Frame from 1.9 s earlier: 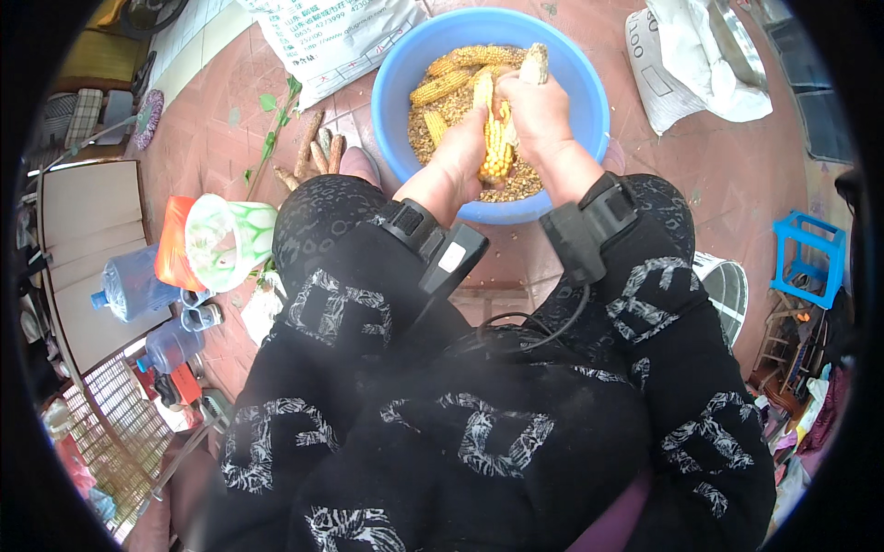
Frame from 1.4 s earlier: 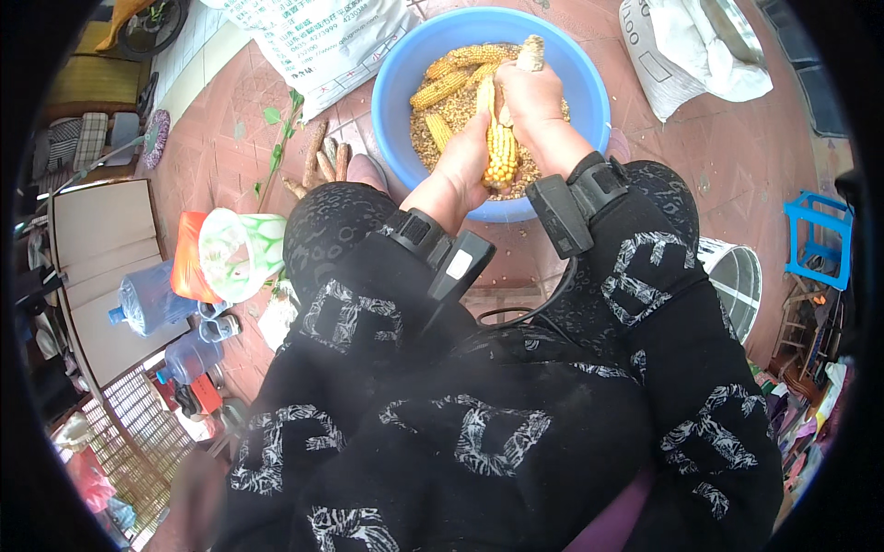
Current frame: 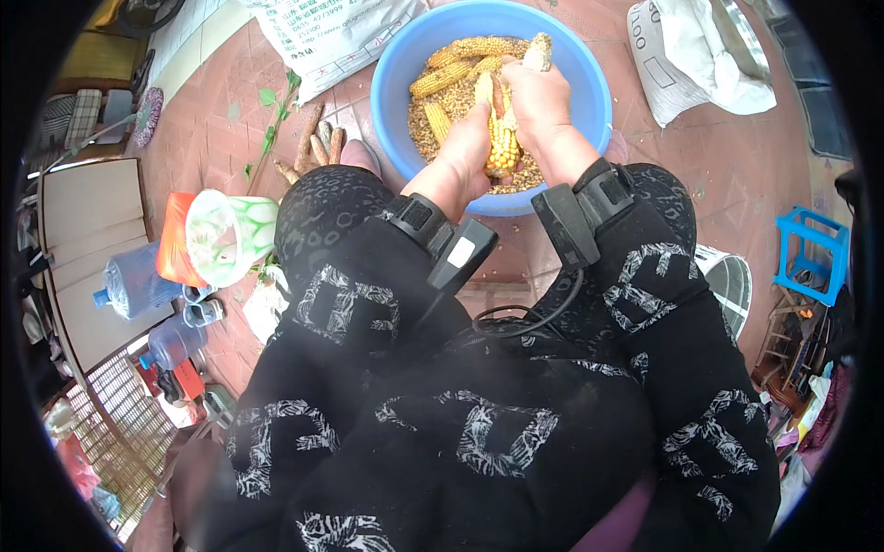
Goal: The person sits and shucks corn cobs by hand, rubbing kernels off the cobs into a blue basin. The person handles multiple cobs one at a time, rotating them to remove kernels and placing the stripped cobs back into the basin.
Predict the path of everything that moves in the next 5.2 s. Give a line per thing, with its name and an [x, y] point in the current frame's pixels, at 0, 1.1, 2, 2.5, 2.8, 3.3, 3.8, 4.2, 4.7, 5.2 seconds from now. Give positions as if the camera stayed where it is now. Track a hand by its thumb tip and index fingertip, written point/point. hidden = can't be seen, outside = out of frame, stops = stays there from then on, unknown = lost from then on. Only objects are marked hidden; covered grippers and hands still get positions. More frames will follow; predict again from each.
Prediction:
yellow ear of corn: [500, 126] [501, 133] [497, 130] [491, 117] [518, 164] [477, 143] [457, 154] [481, 136] [492, 125] [491, 128]
pale bare corn cob: [529, 77] [521, 77] [517, 85] [555, 77] [601, 131] [579, 193] [533, 207] [532, 104] [522, 93] [522, 96]
left hand: [485, 103]/[514, 116] [483, 97]/[516, 108] [481, 100]/[510, 118] [476, 94]/[513, 116] [500, 136]/[529, 164] [389, 104]/[432, 106] [408, 86]/[461, 84] [460, 81]/[484, 80] [471, 63]/[496, 69] [485, 80]/[492, 77]
right hand: [502, 66]/[503, 55] [497, 65]/[501, 63] [493, 73]/[496, 69] [524, 66]/[527, 58] [581, 94]/[564, 85] [544, 178]/[555, 166] [495, 207]/[508, 184] [493, 81]/[494, 79] [497, 68]/[491, 68] [502, 73]/[493, 70]

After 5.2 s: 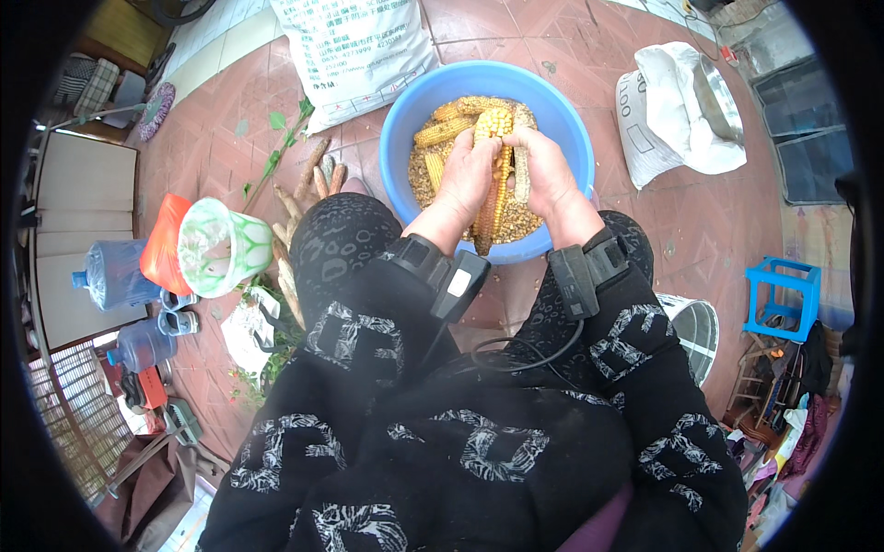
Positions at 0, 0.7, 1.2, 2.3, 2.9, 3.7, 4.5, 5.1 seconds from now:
yellow ear of corn: [493, 179] [497, 164] [509, 128] [507, 137] [491, 112] [491, 124] stops
pale bare corn cob: [522, 155] [525, 135] [539, 104] [537, 109] [525, 122] [521, 129] stops
left hand: [495, 137]/[499, 135] [502, 114]/[501, 115] [513, 77]/[520, 85] [498, 80]/[514, 91] [460, 45]/[491, 61] [467, 51]/[491, 66] [473, 52]/[498, 61] [477, 52]/[498, 59]
right hand: [509, 133]/[500, 129] [501, 127]/[496, 114] [518, 94]/[517, 82] [509, 96]/[513, 92] [490, 112]/[489, 96] [483, 136]/[489, 117] [495, 133]/[489, 117] [498, 134]/[486, 114]

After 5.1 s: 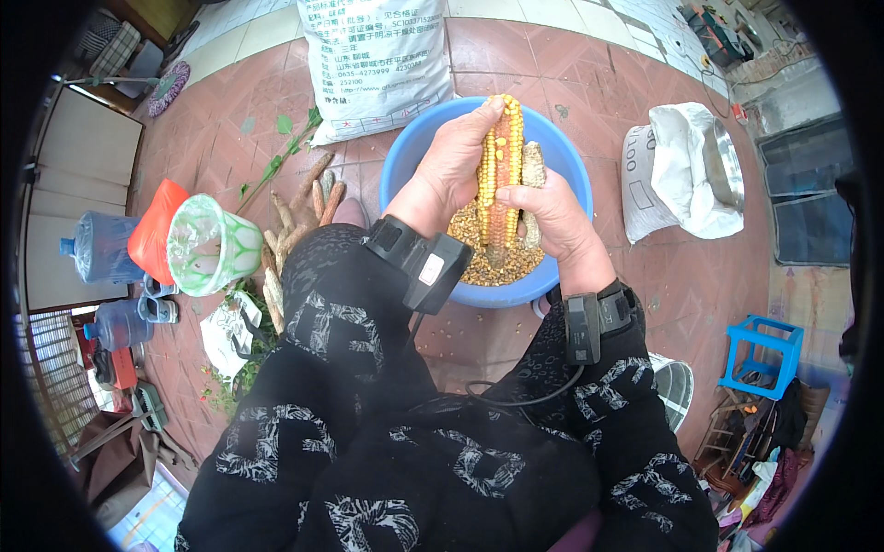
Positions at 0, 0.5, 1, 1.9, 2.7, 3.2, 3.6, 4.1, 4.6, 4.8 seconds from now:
yellow ear of corn: [501, 175] [499, 178] [500, 175] [501, 181] [500, 181] [500, 186] [495, 191] [493, 197] stops
pale bare corn cob: [533, 188] [533, 190] [529, 184] [530, 189] [529, 187] [531, 191] [522, 198] stops
left hand: [497, 100]/[517, 109] [503, 102]/[515, 110] [502, 102]/[511, 115] [497, 110]/[515, 121] [493, 103]/[513, 112] [500, 107]/[510, 115] [496, 111]/[506, 117] [497, 111]/[510, 124] [495, 115]/[514, 127] [502, 120]/[517, 131]
right hand: [504, 190]/[495, 165] [503, 193]/[492, 167] [497, 191]/[496, 171] [498, 201]/[496, 172] [499, 197]/[501, 175] [500, 207]/[497, 178] [493, 207]/[494, 185] [489, 211]/[491, 184] [492, 216]/[494, 179] [496, 218]/[495, 183]

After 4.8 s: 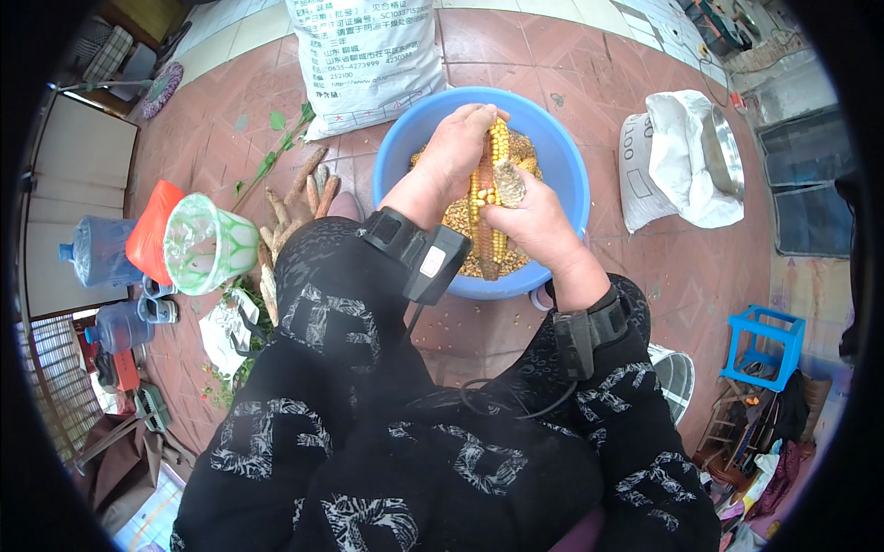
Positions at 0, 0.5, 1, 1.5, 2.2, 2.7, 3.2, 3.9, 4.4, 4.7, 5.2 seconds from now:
yellow ear of corn: [489, 190] [502, 171] [490, 185] [493, 206] [493, 203] [496, 191] [498, 196] [494, 186] [493, 191] [492, 194] [487, 200]
pale bare corn cob: [511, 193] [533, 188] [568, 159] [544, 164] [539, 169] [537, 170] [556, 166] [543, 166] [543, 167] [527, 166] [528, 171]
left hand: [491, 108]/[508, 119] [489, 116]/[522, 126] [502, 148]/[512, 161] [511, 226]/[499, 187] [504, 230]/[495, 194] [492, 227]/[478, 177] [511, 233]/[508, 205] [484, 220]/[470, 190] [480, 219]/[468, 196] [474, 216]/[470, 196] [472, 225]/[464, 202]
right hand: [487, 208]/[486, 172] [505, 179]/[495, 164] [552, 128]/[545, 132] [526, 133]/[513, 141] [517, 146]/[510, 149] [518, 140]/[505, 141] [538, 134]/[526, 139] [526, 132]/[514, 137] [524, 135]/[514, 141] [502, 147]/[504, 149] [503, 158]/[504, 157]

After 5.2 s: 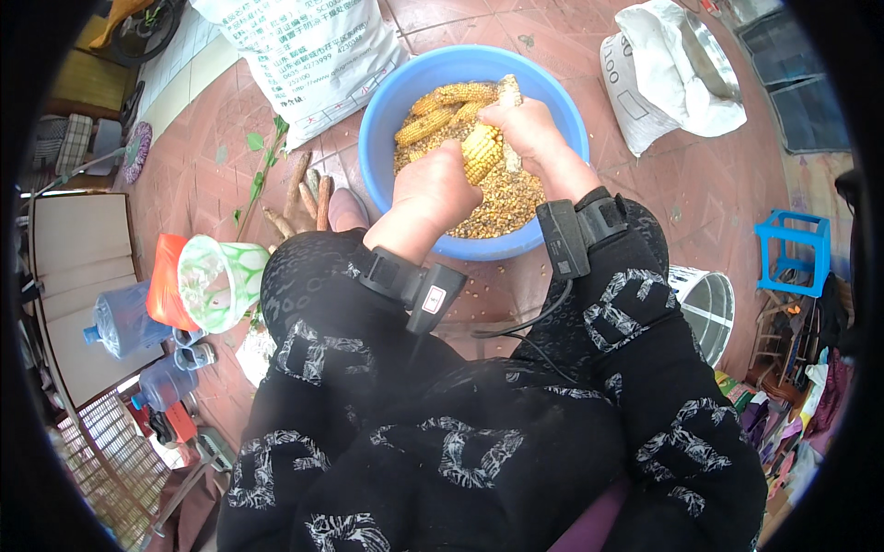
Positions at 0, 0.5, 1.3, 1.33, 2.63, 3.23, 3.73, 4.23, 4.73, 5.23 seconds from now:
yellow ear of corn: [477, 159] [472, 154] [483, 150] [484, 148] [472, 139] [484, 146] [487, 156] [486, 156] [485, 164] [483, 165]
pale bare corn cob: [511, 119] [525, 115] [526, 109] [526, 109] [504, 111] [526, 100] [527, 112] [522, 112] [518, 118] [506, 130]
left hand: [467, 189]/[453, 167] [472, 189]/[451, 162] [507, 151]/[504, 146] [507, 151]/[504, 146] [506, 148]/[495, 133] [504, 178]/[473, 144] [493, 190]/[464, 155] [483, 192]/[462, 163] [471, 195]/[458, 163] [456, 188]/[452, 163]
right hand: [481, 112]/[484, 111] [494, 91]/[491, 94] [508, 72]/[488, 79] [508, 72]/[487, 79] [495, 77]/[473, 81] [502, 64]/[493, 81] [499, 86]/[490, 96] [495, 95]/[487, 103] [491, 110]/[488, 117] [481, 128]/[480, 123]

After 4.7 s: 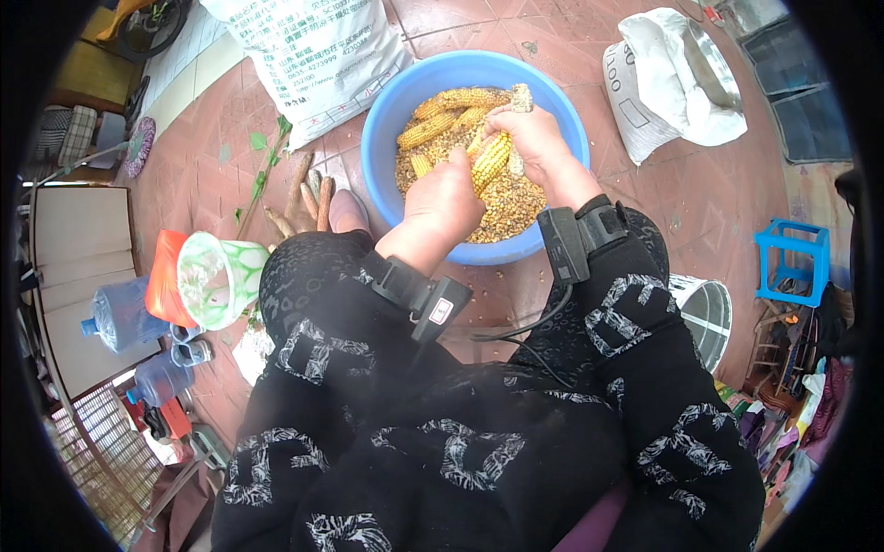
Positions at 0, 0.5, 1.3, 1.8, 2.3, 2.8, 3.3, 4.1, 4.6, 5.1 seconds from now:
yellow ear of corn: [486, 168] [484, 170] [494, 148] [502, 139] [506, 140] [505, 146] [497, 143] [490, 139] [498, 148] [490, 143]
pale bare corn cob: [519, 124] [507, 136] [542, 106] [562, 96] [552, 96] [544, 99] [542, 98] [530, 105] [531, 104] [534, 95]
left hand: [471, 199]/[459, 167] [456, 192]/[454, 167] [481, 127]/[509, 152] [472, 109]/[530, 153] [478, 105]/[520, 143] [505, 115]/[524, 150] [491, 111]/[520, 142] [480, 109]/[512, 130] [530, 169]/[520, 148] [515, 165]/[496, 146]
right hand: [493, 115]/[490, 123] [483, 132]/[482, 128] [521, 69]/[500, 84] [535, 65]/[521, 57] [525, 68]/[513, 60] [513, 76]/[504, 66] [518, 65]/[509, 59] [512, 67]/[491, 76] [500, 78]/[494, 82] [500, 71]/[498, 73]

